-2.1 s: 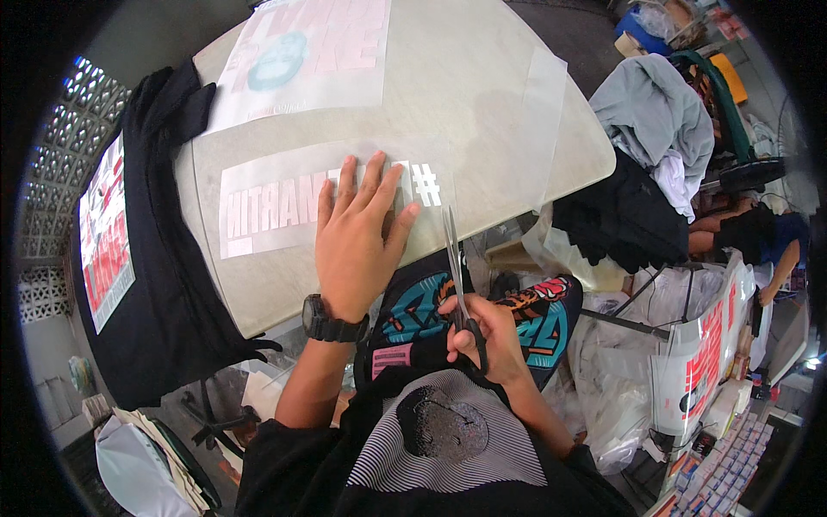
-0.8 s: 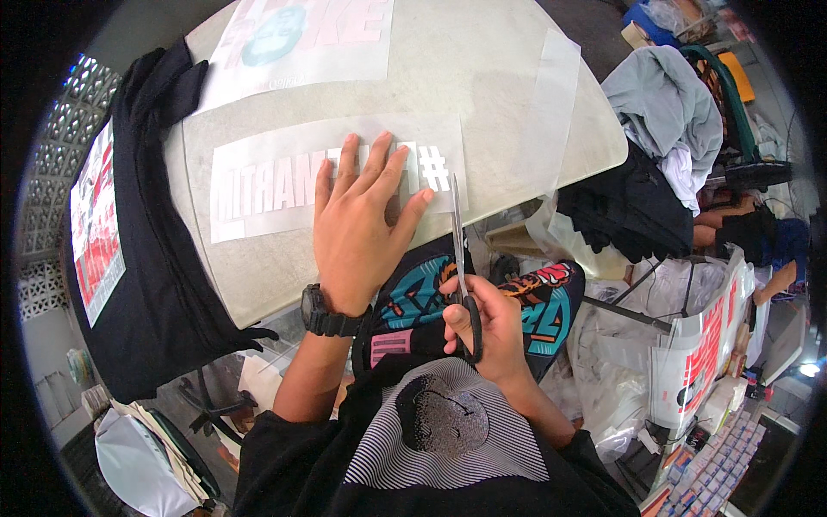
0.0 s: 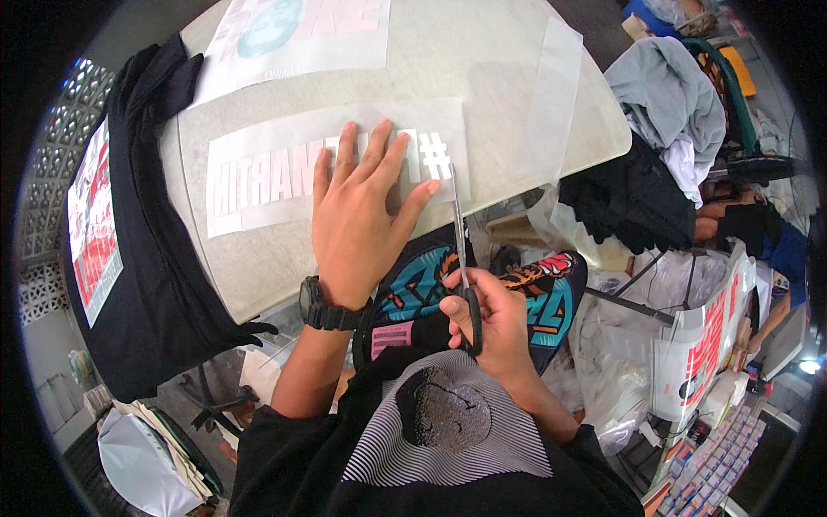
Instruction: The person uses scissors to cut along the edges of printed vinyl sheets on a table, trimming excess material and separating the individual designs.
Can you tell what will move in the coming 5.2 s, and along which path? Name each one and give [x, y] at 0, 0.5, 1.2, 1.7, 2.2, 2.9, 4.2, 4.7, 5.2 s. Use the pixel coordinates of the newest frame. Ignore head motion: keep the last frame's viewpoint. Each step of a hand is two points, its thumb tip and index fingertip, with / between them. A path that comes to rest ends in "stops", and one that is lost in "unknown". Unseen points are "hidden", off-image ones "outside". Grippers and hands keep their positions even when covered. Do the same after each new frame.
black-handled scissors: [463, 264] [463, 257] [459, 250] [460, 249] [462, 231] [462, 214] [547, 235] [473, 275] [471, 277]
#FREEMARTIN printed vinyl sheet: [331, 168] [333, 166] [335, 175] [335, 180] [335, 186] [336, 190] [435, 97] [436, 101] [437, 105]
left hand: [427, 185]/[400, 137] [436, 190]/[397, 139] [433, 200]/[398, 146] [437, 207]/[401, 155] [438, 211]/[404, 159] [435, 219]/[407, 165] [419, 145]/[422, 112] [417, 169]/[419, 111] [424, 171]/[423, 116]
right hand: [437, 299]/[446, 286] [434, 286]/[446, 277] [431, 278]/[443, 272] [431, 275]/[442, 274] [432, 252]/[443, 260] [431, 229]/[439, 238] [504, 288]/[513, 254] [463, 321]/[450, 298] [470, 322]/[449, 294]

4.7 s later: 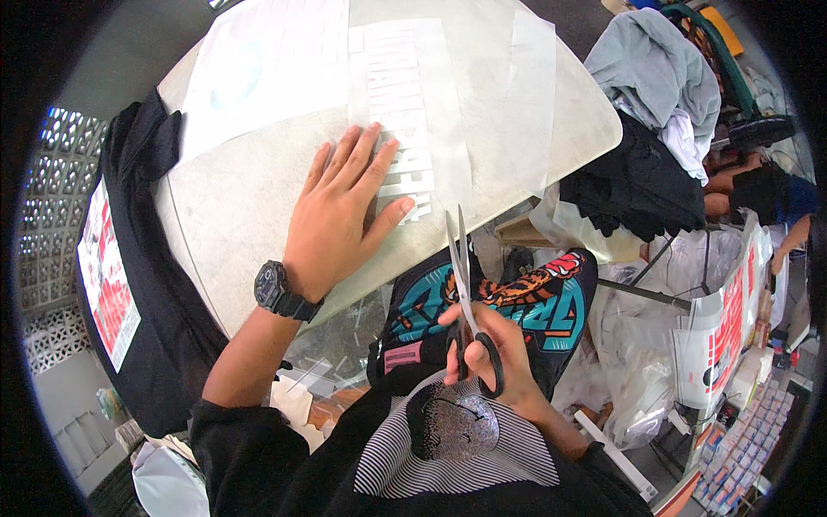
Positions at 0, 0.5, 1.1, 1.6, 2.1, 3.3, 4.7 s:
black-handled scissors: [465, 300] [464, 303] [454, 289] [453, 280] [450, 283] [453, 284] [451, 258]
left hand: [398, 200]/[391, 140] [404, 201]/[395, 145] [405, 199]/[391, 140] [414, 200]/[393, 136] [416, 202]/[394, 137] unknown
right hand: [456, 349]/[447, 324] [462, 351]/[447, 318] [436, 332]/[435, 305] [426, 318]/[437, 299] [423, 319]/[435, 303] [423, 322]/[438, 306] [422, 287]/[455, 230]

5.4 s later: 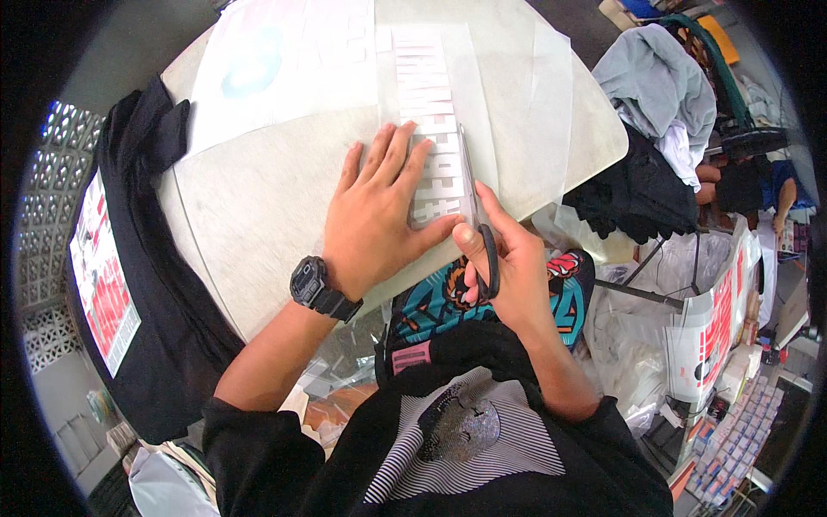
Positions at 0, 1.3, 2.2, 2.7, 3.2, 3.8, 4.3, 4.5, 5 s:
black-handled scissors: [474, 213] [467, 142] [463, 102] [493, 49] [547, 127] [483, 309] [476, 309] [472, 306] [477, 294]
#FREEMARTIN printed vinyl sheet: [432, 127] [429, 118] [427, 118] [431, 121] [362, 185] [334, 224] [340, 226] stops
long translucent vinyl offcut strip: hidden hidden hidden [506, 133] [540, 111] [528, 123] stops
left hand: [450, 217]/[423, 143] [452, 219]/[423, 142] [457, 221]/[426, 145] [457, 222]/[429, 148] [362, 210]/[338, 184] [419, 223]/[410, 183] [415, 211]/[405, 183] [421, 221]/[412, 192] [425, 223]/[415, 194]
right hand: [451, 227]/[472, 191] [441, 141]/[461, 123] [434, 92]/[457, 90] [454, 54]/[482, 39] [520, 190]/[543, 141] [485, 360]/[470, 336] [473, 368]/[465, 327] [470, 360]/[460, 322] [460, 344]/[464, 316]

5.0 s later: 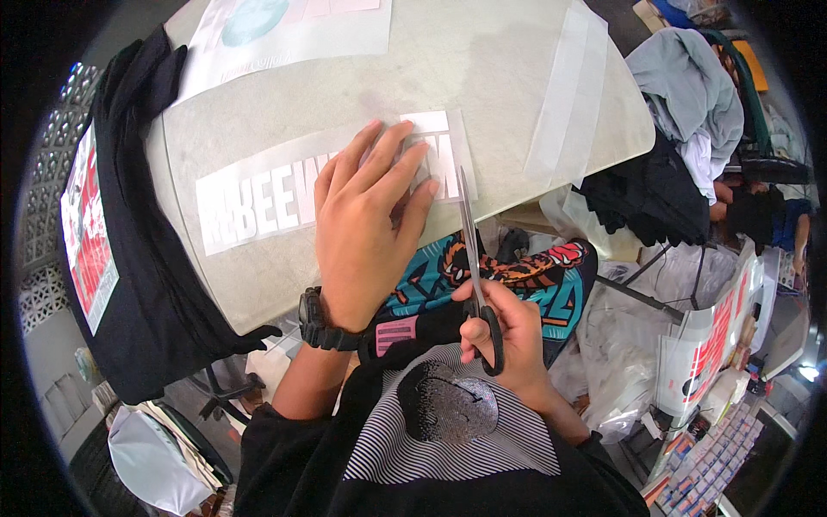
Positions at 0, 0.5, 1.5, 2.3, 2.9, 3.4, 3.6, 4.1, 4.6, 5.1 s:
black-handled scissors: [476, 274] [477, 271] [479, 262] [477, 243] [480, 231] [480, 229] [520, 229] [554, 259] [481, 241] [542, 105]
#FREEMARTIN printed vinyl sheet: [333, 182] [330, 181] [330, 183] [336, 186] [337, 186] [339, 186] [336, 181] [336, 168] [303, 29] [366, 96]
left hand: [425, 187]/[418, 153] [428, 186]/[422, 148] [428, 188]/[418, 154] [433, 193]/[423, 158] [433, 201]/[429, 160] [432, 202]/[428, 161] [430, 205]/[431, 165] [339, 259]/[350, 239] outside [357, 184]/[361, 132]
right hand: [450, 328]/[458, 297] [448, 327]/[462, 297] [446, 313]/[465, 286] [444, 288]/[462, 270] [445, 273]/[465, 261] [444, 264]/[464, 256] [486, 250]/[493, 244] [503, 311]/[526, 275] [474, 279]/[504, 232] [551, 156]/[564, 99]

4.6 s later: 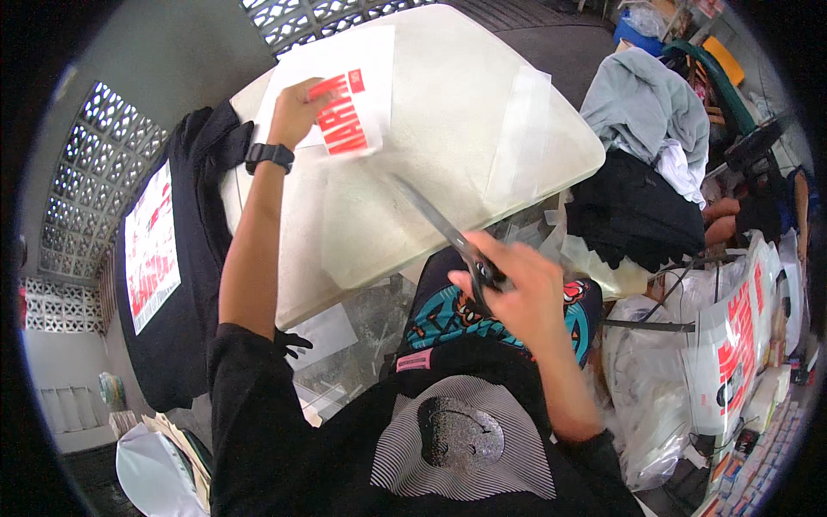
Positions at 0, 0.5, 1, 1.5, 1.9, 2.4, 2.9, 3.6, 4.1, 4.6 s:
black-handled scissors: [459, 242] [497, 149] [478, 304] [462, 294] [466, 301] [460, 299] [465, 294] [463, 296] [465, 291] [466, 287]
#FREEMARTIN printed vinyl sheet: [342, 116] [385, 160] [421, 141] [428, 151] [435, 156] [431, 159] hidden hidden [432, 157] [434, 160]
left hand: [335, 94]/[334, 87] [380, 220]/[383, 186] [418, 214]/[423, 163] [424, 221]/[430, 165] [424, 217]/[433, 168] [432, 227]/[422, 160] unknown
right hand: [459, 273]/[472, 231] [513, 185]/[511, 141] [461, 348]/[459, 314] [465, 324]/[445, 302] [459, 336]/[449, 306] [431, 338]/[446, 309] [434, 331]/[453, 307] [434, 330]/[451, 308] [434, 326]/[453, 307] [434, 317]/[453, 301]

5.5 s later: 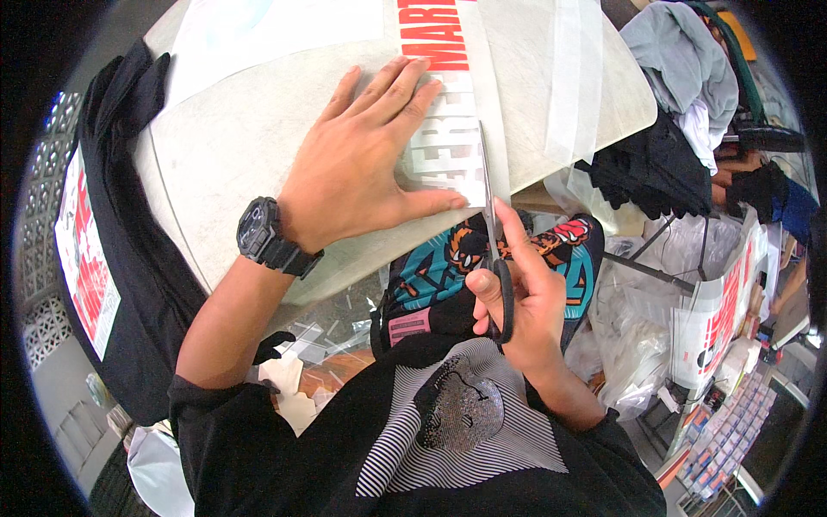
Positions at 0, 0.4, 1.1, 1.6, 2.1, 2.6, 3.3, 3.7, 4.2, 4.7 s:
black-handled scissors: [492, 235] [495, 223] [490, 179] [486, 149] [487, 126] [483, 99] [477, 69] [473, 61] [514, 103] [612, 221]
#FREEMARTIN printed vinyl sheet: [445, 83] [446, 83] [442, 78] [438, 78] [439, 78] [439, 79] [437, 77] [435, 78] [435, 74] [370, 86]
left hand: [445, 194]/[435, 80] [447, 197]/[437, 80] [445, 196]/[434, 83] [451, 203]/[435, 84] [453, 206]/[434, 84] [458, 204]/[433, 84] [457, 204]/[436, 83] [457, 206]/[435, 87] [434, 205]/[434, 86] [457, 122]/[455, 54]
right hand: [460, 275]/[496, 204] [460, 256]/[497, 189] [459, 199]/[488, 148] [457, 161]/[483, 123] [459, 129]/[481, 104] [452, 97]/[477, 82] [447, 58]/[471, 55] [443, 50]/[469, 47] [534, 155]/[513, 83] [629, 309]/[572, 233]

